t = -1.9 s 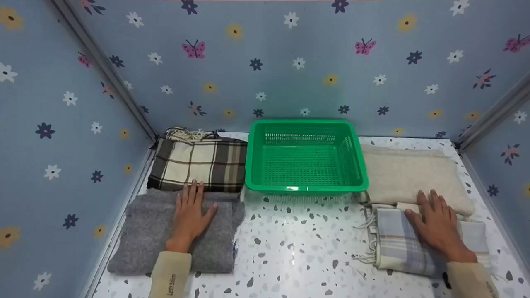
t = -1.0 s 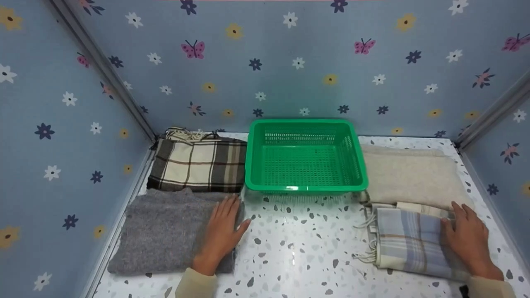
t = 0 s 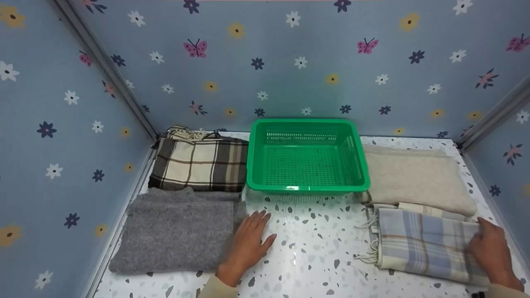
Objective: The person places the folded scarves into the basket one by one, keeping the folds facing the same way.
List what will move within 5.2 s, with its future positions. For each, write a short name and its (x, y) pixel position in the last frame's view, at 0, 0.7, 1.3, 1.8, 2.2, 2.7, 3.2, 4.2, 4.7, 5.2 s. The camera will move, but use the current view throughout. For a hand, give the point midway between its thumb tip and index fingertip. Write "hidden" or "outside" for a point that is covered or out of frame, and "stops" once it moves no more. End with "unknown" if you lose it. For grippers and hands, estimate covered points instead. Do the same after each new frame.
light blue and cream plaid scarf: (430, 241) (430, 241) (430, 241) (430, 241) (430, 243) (429, 244) (428, 244) (422, 247) (419, 248) (417, 249)
left hand: (266, 220) (282, 226) (293, 231) (302, 231) (310, 232) (316, 233) (323, 234) (330, 235) stops
right hand: (476, 221) (471, 226) (466, 227) (465, 227) (466, 227) (464, 227) (463, 228) (456, 230) (453, 230) (451, 231)

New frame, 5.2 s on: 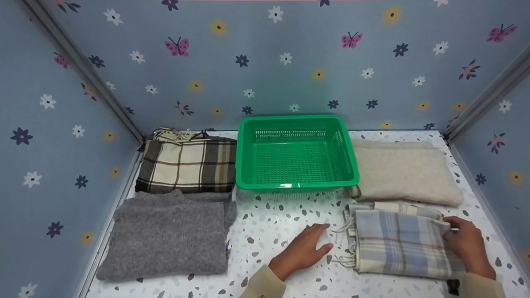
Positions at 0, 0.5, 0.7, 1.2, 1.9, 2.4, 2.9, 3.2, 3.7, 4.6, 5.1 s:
light blue and cream plaid scarf: (407, 241) (404, 242) (402, 242) (397, 245) (390, 248) (384, 249) (378, 251) (375, 252) (366, 253) (353, 255) (352, 255)
left hand: (325, 230) (326, 231) (326, 229) (324, 227) (322, 228) (322, 229) (319, 225) (320, 227) (312, 221) (304, 227) (301, 229)
right hand: (439, 221) (437, 222) (435, 223) (431, 223) (423, 227) (417, 228) (412, 230) (408, 230) (399, 231) (386, 233) (384, 234)

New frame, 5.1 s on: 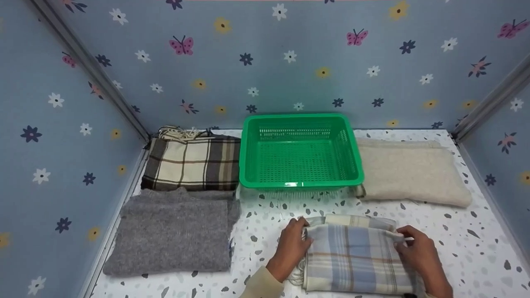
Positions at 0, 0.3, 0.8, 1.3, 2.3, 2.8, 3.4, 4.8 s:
light blue and cream plaid scarf: (356, 255) (356, 255) (352, 257) (348, 259) (339, 258) (331, 256) (324, 254) (312, 247)
left hand: (304, 228) (304, 229) (300, 230) (296, 232) (285, 232) (280, 232) (274, 229) (263, 222)
right hand: (389, 234) (389, 233) (385, 235) (381, 237) (370, 235) (365, 233) (357, 230) (345, 224)

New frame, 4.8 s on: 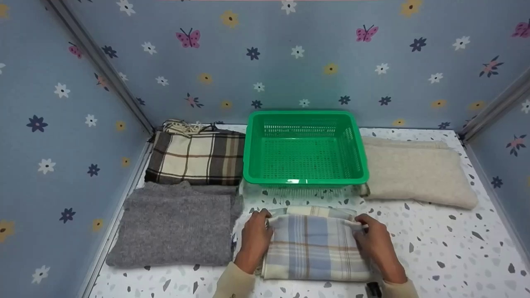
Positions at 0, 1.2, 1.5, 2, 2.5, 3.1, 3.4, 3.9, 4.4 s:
light blue and cream plaid scarf: (315, 244) (309, 237) (308, 235) (309, 233) stops
left hand: (266, 218) (262, 211) (261, 210) (260, 207) (260, 206) stops
right hand: (348, 222) (343, 215) (341, 213) (341, 211) stops

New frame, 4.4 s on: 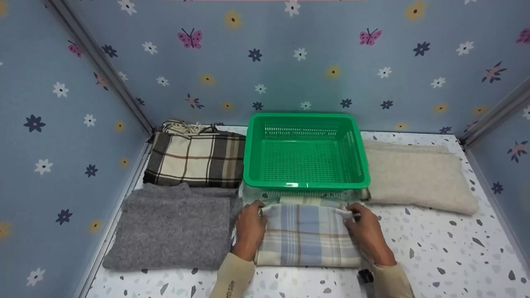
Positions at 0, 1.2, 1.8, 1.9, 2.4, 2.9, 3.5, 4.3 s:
light blue and cream plaid scarf: (308, 233) (310, 236) (313, 234) (315, 233) (319, 227) (320, 216) (320, 204) (320, 187)
left hand: (259, 206) (262, 207) (264, 207) (265, 207) (267, 202) (266, 193) (265, 184) (265, 168)
right hand: (340, 212) (347, 216) (353, 218) (355, 217) (360, 212) (363, 202) (363, 189) (364, 171)

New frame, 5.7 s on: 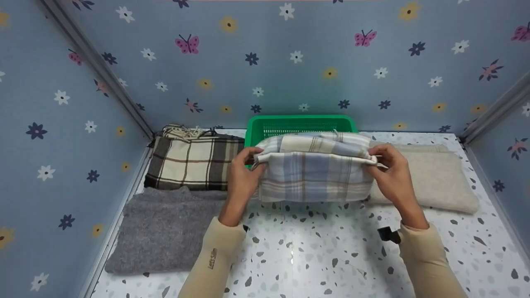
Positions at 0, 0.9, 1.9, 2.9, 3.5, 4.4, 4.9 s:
light blue and cream plaid scarf: (315, 169) (316, 159) (313, 153) (309, 159) (306, 162) stops
left hand: (258, 153) (259, 143) (257, 138) (258, 150) (255, 151) (257, 151) (265, 155)
right hand: (360, 154) (364, 147) (358, 142) (349, 151) (345, 153) (345, 150) (362, 154)

